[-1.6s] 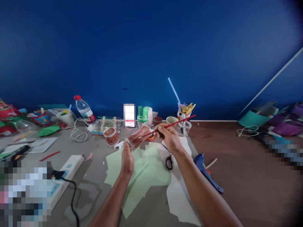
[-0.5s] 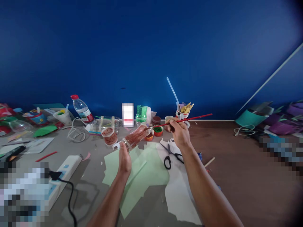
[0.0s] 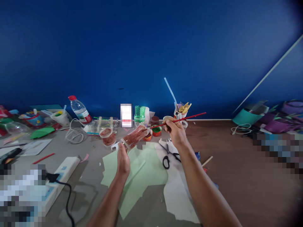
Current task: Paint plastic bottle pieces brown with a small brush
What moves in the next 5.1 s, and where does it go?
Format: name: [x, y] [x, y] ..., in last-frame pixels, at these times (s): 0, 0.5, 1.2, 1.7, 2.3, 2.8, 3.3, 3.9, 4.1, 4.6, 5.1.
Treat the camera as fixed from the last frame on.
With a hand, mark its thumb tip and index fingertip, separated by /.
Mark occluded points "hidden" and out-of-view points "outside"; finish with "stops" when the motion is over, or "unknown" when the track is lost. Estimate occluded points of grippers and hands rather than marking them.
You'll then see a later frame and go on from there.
red-handled paintbrush: [175, 122] [178, 121] [164, 127] [174, 123] [167, 125] [174, 123] [171, 124] [164, 126] [173, 123] [175, 122] [182, 120]
right hand: [168, 120]/[165, 124] [169, 119]/[167, 123] [156, 125]/[153, 130] [159, 124]/[158, 128] [158, 125]/[157, 130] [161, 123]/[159, 127] [158, 124]/[156, 130] [156, 126]/[154, 132] [160, 123]/[158, 128] [165, 121]/[163, 125] [168, 119]/[166, 124]

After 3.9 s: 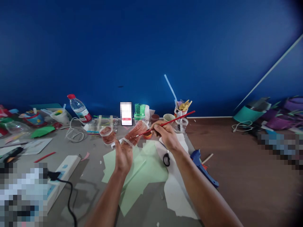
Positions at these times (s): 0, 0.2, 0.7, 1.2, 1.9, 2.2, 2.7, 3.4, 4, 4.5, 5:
red-handled paintbrush: [164, 124] [173, 121] [175, 120] [183, 118] [182, 118] [183, 117] [181, 118] [173, 121] [174, 121] [169, 123] [174, 121]
right hand: [156, 125]/[155, 130] [160, 121]/[159, 126] [165, 119]/[163, 123] [168, 117]/[166, 122] [168, 118]/[165, 123] [170, 117]/[167, 121] [169, 117]/[166, 121] [162, 121]/[160, 126] [158, 124]/[156, 130] [156, 125]/[154, 131] [162, 122]/[159, 127]

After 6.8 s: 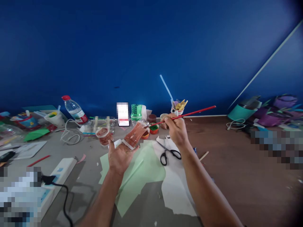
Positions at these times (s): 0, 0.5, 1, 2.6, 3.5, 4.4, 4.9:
red-handled paintbrush: [180, 117] [168, 120] [168, 120] [177, 119] [175, 119] [183, 117] [178, 116]
right hand: [163, 118]/[160, 123] [159, 121]/[157, 127] [155, 123]/[154, 129] [159, 120]/[156, 126] [159, 121]/[156, 126] [164, 118]/[160, 122] [166, 117]/[164, 119]

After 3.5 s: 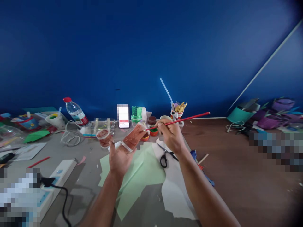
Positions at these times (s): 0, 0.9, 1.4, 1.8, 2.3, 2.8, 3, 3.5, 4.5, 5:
red-handled paintbrush: [175, 122] [183, 119] [178, 119] [184, 119] [172, 127] [167, 127] [167, 128] [169, 126] [178, 119] [174, 135]
right hand: [160, 123]/[156, 128] [165, 121]/[160, 125] [166, 119]/[164, 121] [171, 116]/[168, 116] [159, 121]/[157, 118] [155, 124]/[155, 119] [155, 126]/[155, 119] [157, 124]/[158, 116] [160, 119]/[158, 122] [175, 130]/[166, 132]

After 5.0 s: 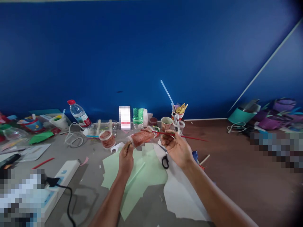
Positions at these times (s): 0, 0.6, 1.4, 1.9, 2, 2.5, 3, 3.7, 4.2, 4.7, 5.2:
red-handled paintbrush: [175, 136] [175, 145] [177, 149] [180, 145] [178, 147] [183, 144] [178, 145] [183, 143] [186, 143] [188, 145] [190, 143]
right hand: [176, 131]/[168, 133] [169, 143]/[166, 144] [166, 145]/[162, 146] [169, 142]/[165, 143] [168, 142]/[164, 144] [171, 140]/[168, 141] [170, 141]/[167, 142] [171, 140]/[167, 141] [175, 138]/[171, 139] [176, 139]/[172, 139] [177, 138]/[174, 138]

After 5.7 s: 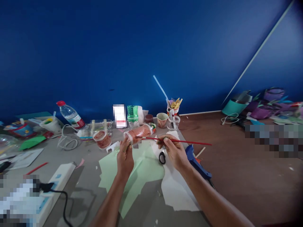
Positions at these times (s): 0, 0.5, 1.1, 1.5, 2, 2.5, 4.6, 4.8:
brown-painted plastic bottle tube: [139, 134] [139, 134] [139, 134] [138, 134] [139, 133] [148, 139] [132, 137] [132, 137]
red-handled paintbrush: [174, 141] [175, 140] [173, 142] [181, 140] [189, 145] hidden [181, 144] [179, 145]
left hand: [130, 145]/[131, 141] [131, 146]/[133, 141] [131, 146]/[134, 143] [129, 144]/[129, 140] [131, 145]/[129, 140] [132, 148]/[130, 144] [115, 145]/[127, 138] [114, 144]/[126, 137]
right hand: [165, 137]/[161, 138] [165, 137]/[161, 137] [164, 139]/[160, 140] [168, 135]/[165, 135] [175, 133]/[171, 128] unknown

